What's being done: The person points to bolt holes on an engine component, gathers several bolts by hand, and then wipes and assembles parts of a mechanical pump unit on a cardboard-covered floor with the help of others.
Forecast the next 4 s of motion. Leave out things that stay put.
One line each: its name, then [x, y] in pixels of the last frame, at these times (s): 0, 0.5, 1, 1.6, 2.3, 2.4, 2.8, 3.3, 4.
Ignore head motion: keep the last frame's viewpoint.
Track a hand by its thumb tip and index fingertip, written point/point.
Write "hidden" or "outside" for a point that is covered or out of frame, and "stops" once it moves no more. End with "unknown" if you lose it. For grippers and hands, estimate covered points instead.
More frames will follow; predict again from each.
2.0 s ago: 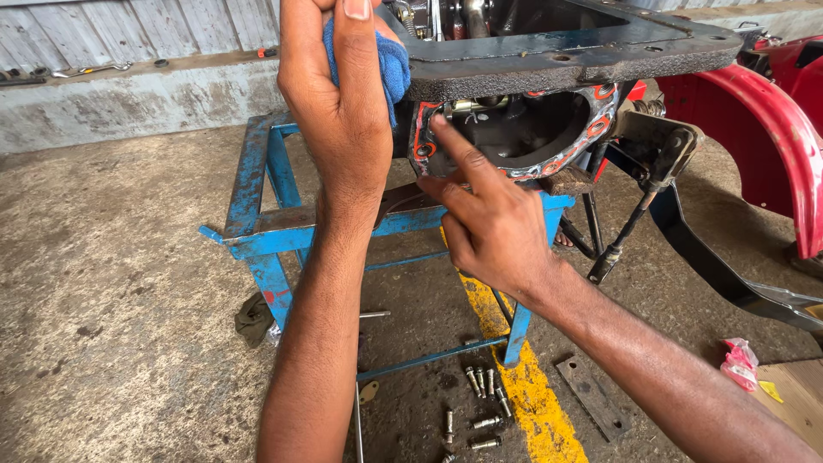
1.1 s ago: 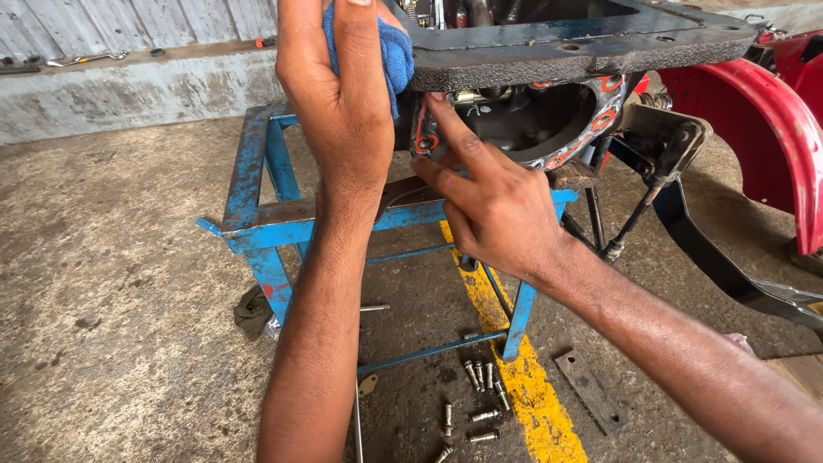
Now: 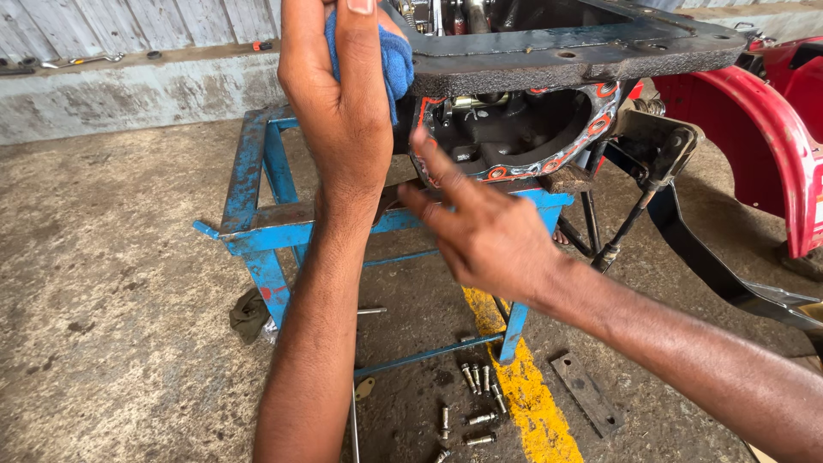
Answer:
left hand: outside/[375, 19] [363, 4]/[377, 28] [359, 2]/[370, 32] [360, 1]/[367, 41] [356, 3]/[371, 31] [356, 6]/[369, 30] outside/[371, 26] [358, 10]/[369, 44] [353, 9]/[360, 45]
right hand: [445, 229]/[406, 189] [456, 237]/[428, 196] [457, 256]/[420, 216] [456, 247]/[419, 207] [459, 249]/[421, 209] [454, 264]/[414, 223] [449, 260]/[411, 220] [455, 254]/[420, 213] [461, 268]/[424, 229]

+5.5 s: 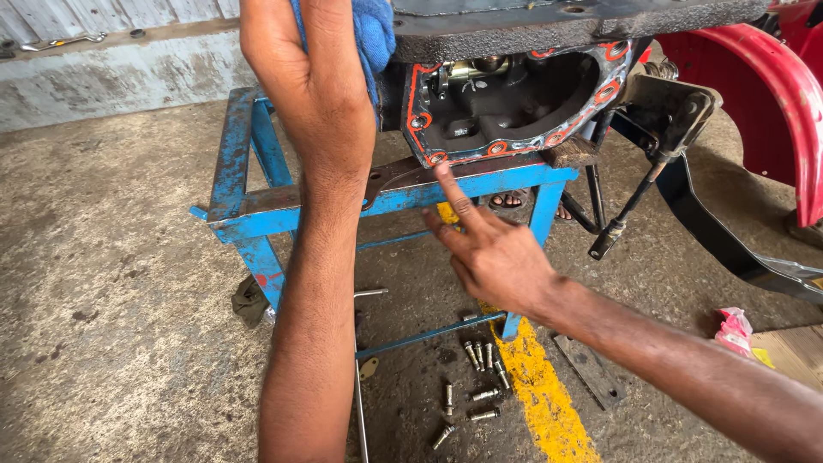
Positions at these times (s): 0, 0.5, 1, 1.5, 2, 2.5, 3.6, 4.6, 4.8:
left hand: outside/[336, 12] outside/[337, 18] outside/[336, 14] outside/[338, 7] outside outside outside outside outside
right hand: [461, 253]/[430, 213] [451, 250]/[421, 213] [463, 246]/[434, 213] [488, 242]/[462, 209] [488, 241]/[463, 200] [464, 246]/[435, 204] [441, 244]/[413, 198] [468, 222]/[431, 195] [460, 230]/[425, 201]

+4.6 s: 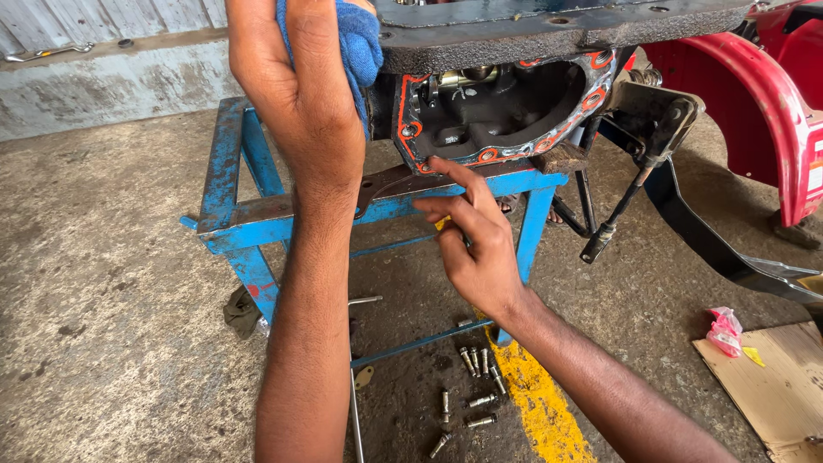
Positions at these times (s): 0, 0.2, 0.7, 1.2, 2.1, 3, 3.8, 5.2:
blue cloth rag: [358, 49] [357, 53] [357, 48] [332, 44] [333, 57] [328, 54] stops
left hand: outside/[333, 12] outside/[334, 11] outside/[331, 1] outside/[306, 11] outside/[299, 19] outside/[294, 3] outside outside
right hand: [458, 230]/[422, 204] [451, 237]/[416, 210] [451, 241]/[423, 213] [480, 235]/[456, 194] [442, 261]/[440, 223] [488, 234]/[471, 197] [497, 232]/[481, 197] [462, 250]/[445, 200]

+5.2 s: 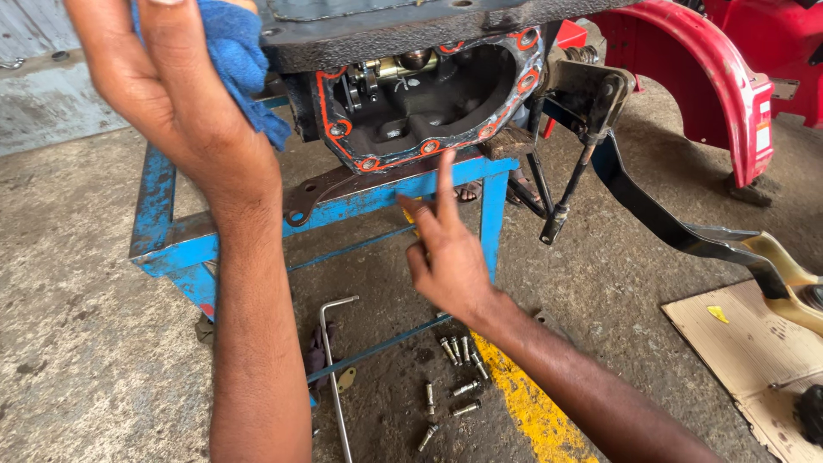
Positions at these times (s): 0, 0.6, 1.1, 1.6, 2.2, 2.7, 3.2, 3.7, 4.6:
blue cloth rag: [235, 58] [235, 60] [236, 64] [232, 65] [234, 68] [235, 68] [234, 72] [225, 73] [280, 48]
left hand: outside outside outside/[183, 1] outside/[183, 4] outside/[188, 12] outside/[184, 13] outside/[189, 22] outside/[186, 19] outside
right hand: [428, 246]/[405, 197] [449, 233]/[428, 198] [476, 218]/[456, 189] [465, 229]/[456, 207] [469, 219]/[453, 201] [499, 205]/[481, 179] [485, 219]/[475, 204] [510, 193]/[495, 178] [488, 224]/[475, 207]

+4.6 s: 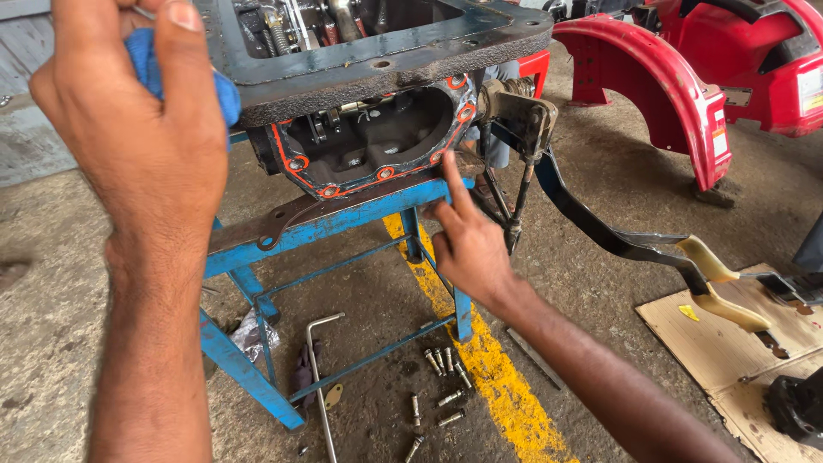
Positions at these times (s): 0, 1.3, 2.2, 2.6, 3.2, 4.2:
blue cloth rag: [216, 90] [389, 27] [381, 36] stops
left hand: [158, 48]/[167, 32] [420, 2]/outside [417, 11]/outside [419, 14]/outside [412, 21]/[389, 3] [419, 14]/[385, 6]
right hand: [449, 234]/[436, 218] [458, 197]/[436, 170] [462, 199]/[449, 179] [467, 196]/[456, 176] [457, 214]/[444, 189] [471, 223]/[447, 205]

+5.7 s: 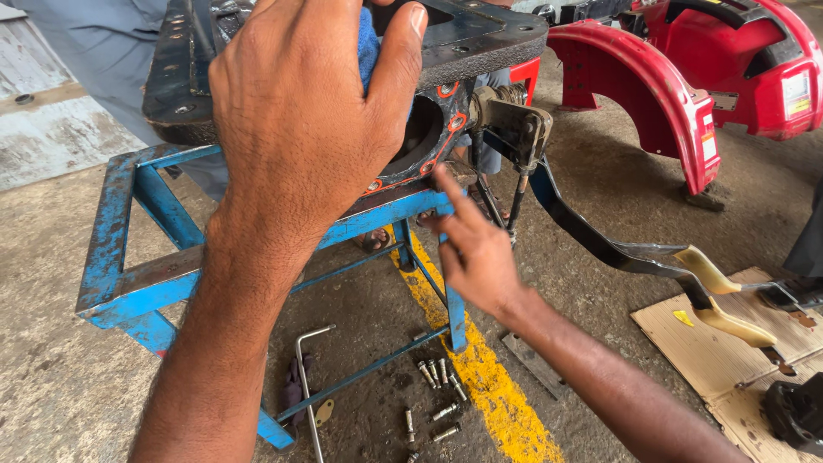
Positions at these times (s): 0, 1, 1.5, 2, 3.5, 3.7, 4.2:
blue cloth rag: [368, 44] [356, 38] [346, 33] [368, 72] [337, 33] stops
left hand: [411, 17]/[371, 10] [401, 13]/[364, 8] [383, 14]/[360, 11] [351, 5]/[318, 36] [379, 23]/[353, 5] [374, 26]/[350, 2] [378, 20]/[363, 10]
right hand: [455, 239]/[428, 224] [431, 198]/[410, 166] [429, 198]/[402, 172] [395, 199]/[372, 172] [455, 216]/[437, 206] [464, 213]/[442, 201] [470, 217]/[475, 149]

